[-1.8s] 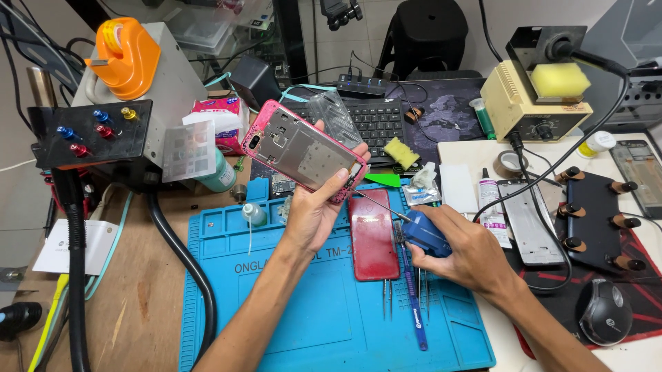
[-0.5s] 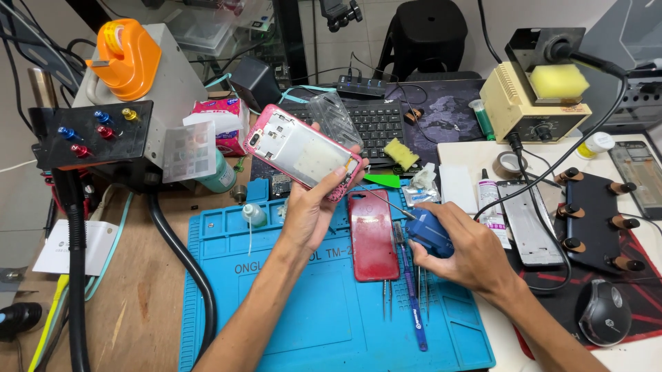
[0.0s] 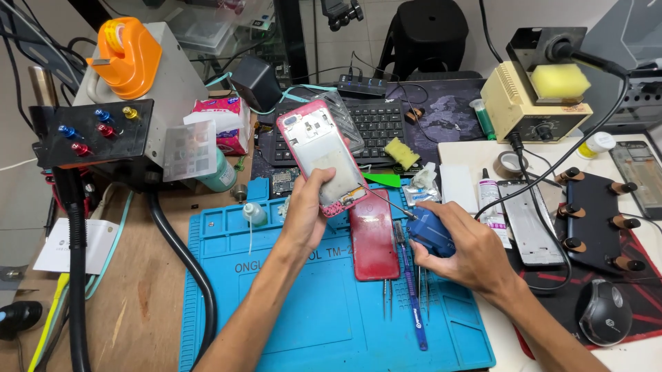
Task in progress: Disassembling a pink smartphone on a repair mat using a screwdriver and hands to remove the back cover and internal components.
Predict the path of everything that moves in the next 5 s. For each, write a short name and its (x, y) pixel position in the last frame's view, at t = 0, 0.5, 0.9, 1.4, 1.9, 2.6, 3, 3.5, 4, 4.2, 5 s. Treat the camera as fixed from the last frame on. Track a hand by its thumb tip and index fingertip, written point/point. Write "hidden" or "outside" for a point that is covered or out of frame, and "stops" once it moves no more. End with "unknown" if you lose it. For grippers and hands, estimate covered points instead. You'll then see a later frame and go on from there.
pink smartphone frame: (323, 157) (327, 156) (313, 152) stops
left hand: (334, 164)/(329, 164) (349, 165)/(348, 150) (334, 157)/(336, 151) (335, 156)/(335, 151) (331, 155)/(332, 151) (331, 155)/(331, 149) (331, 155)/(331, 149) (332, 153)/(333, 148) stops

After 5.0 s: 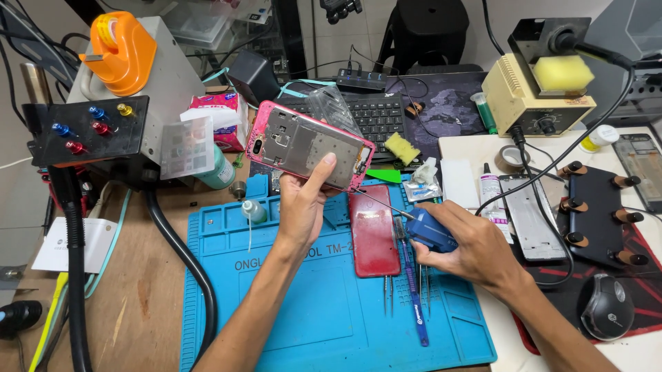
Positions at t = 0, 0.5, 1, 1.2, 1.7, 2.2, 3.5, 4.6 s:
pink smartphone frame: (310, 147) (308, 148) (307, 147) (306, 147) (306, 148) (313, 150) (402, 237) (398, 241)
blue electric screwdriver tool: (429, 230) (433, 228) (435, 225) (433, 226) (433, 229) (432, 227) (439, 255) (430, 256)
left hand: (335, 152)/(333, 146) (329, 152)/(329, 146) (331, 151)/(331, 145) (331, 151)/(329, 145) (332, 150)/(330, 144) (337, 157)/(336, 146) (399, 224)/(385, 190) (360, 176)/(360, 176)
right hand: (409, 245)/(414, 208) (410, 242)/(417, 205) (413, 239)/(421, 202) (411, 241)/(418, 204) (412, 244)/(420, 205) (411, 242)/(419, 200) (439, 249)/(404, 240) (411, 257)/(388, 230)

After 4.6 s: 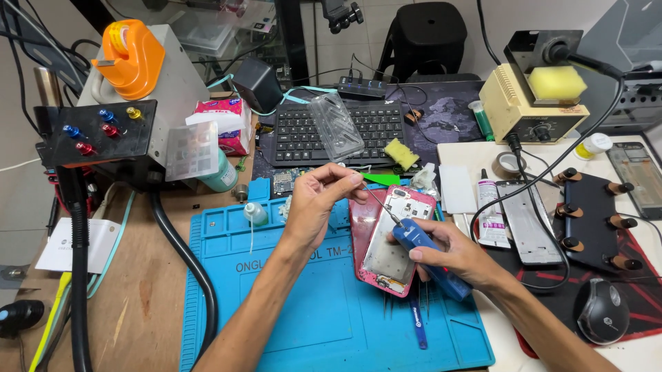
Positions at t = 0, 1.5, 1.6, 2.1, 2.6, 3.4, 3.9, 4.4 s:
pink smartphone frame: (397, 242) (410, 236) (409, 236) (417, 233) (417, 227) (410, 238) (408, 241) (406, 243)
blue electric screwdriver tool: (428, 256) (438, 252) (437, 255) (451, 250) (449, 247) (444, 256) (441, 257) (439, 258)
left hand: (360, 178)/(361, 178) (357, 174)/(357, 172) (340, 164)/(341, 165) (375, 210)/(367, 229) (329, 202)/(332, 204) (407, 253)/(412, 241) (404, 260)/(409, 248) (401, 263)/(407, 249)
right hand: (409, 257)/(387, 231) (415, 257)/(400, 234) (413, 260)/(400, 236) (432, 246)/(410, 226) (430, 240)/(413, 228) (429, 260)/(403, 233) (427, 262)/(398, 232) (424, 266)/(398, 229)

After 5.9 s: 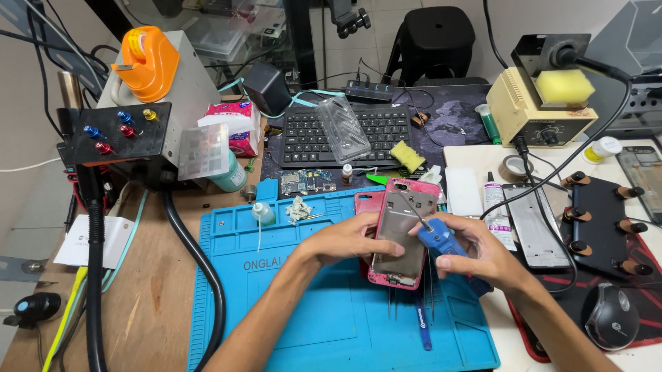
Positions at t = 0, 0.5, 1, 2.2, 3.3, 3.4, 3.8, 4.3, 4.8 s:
pink smartphone frame: (403, 235) (328, 153) (323, 150) stops
blue electric screwdriver tool: (450, 252) (448, 237) (444, 238) (442, 232) stops
left hand: (406, 251)/(414, 235) (352, 165)/(345, 148) (353, 168)/(340, 146) stops
right hand: (437, 263)/(415, 230) (431, 232)/(424, 214) (429, 236)/(418, 213) (423, 246)/(427, 212) (419, 250)/(423, 215) (420, 253)/(422, 216) (420, 250)/(423, 214) (420, 248)/(423, 209) (419, 248)/(422, 209)

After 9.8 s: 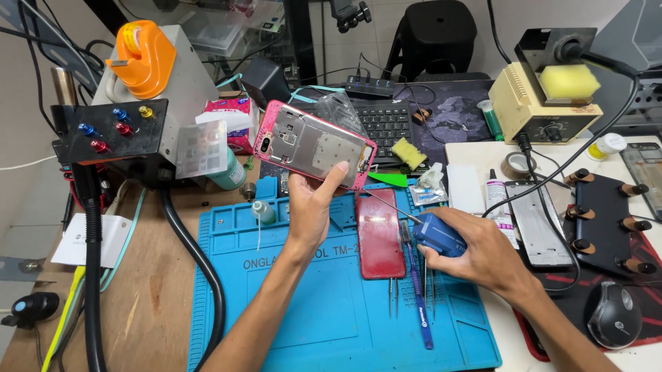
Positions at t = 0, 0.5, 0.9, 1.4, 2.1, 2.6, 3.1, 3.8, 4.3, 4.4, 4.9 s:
pink smartphone frame: (314, 146) (320, 153) (354, 182) (368, 191) (359, 183) (360, 182) (357, 182) (329, 178) (325, 178) (326, 178) (333, 182)
blue electric screwdriver tool: (440, 236) (440, 238) (433, 241) (430, 245) (433, 241) (433, 243) (429, 246) (420, 256) stops
left hand: (348, 165)/(333, 143) (344, 174)/(333, 153) (327, 151)/(368, 168) (354, 161)/(392, 181) (354, 169)/(368, 157) (354, 170)/(367, 150) (345, 169)/(360, 149) (313, 174)/(324, 150) (306, 175)/(343, 168) (306, 176)/(343, 169) (318, 181)/(329, 156)
right hand: (420, 253)/(422, 215) (421, 254)/(420, 213) (414, 259)/(414, 218) (413, 262)/(412, 221) (415, 258)/(414, 216) (415, 261)/(416, 219) (411, 264)/(411, 220) (402, 273)/(399, 233) stops

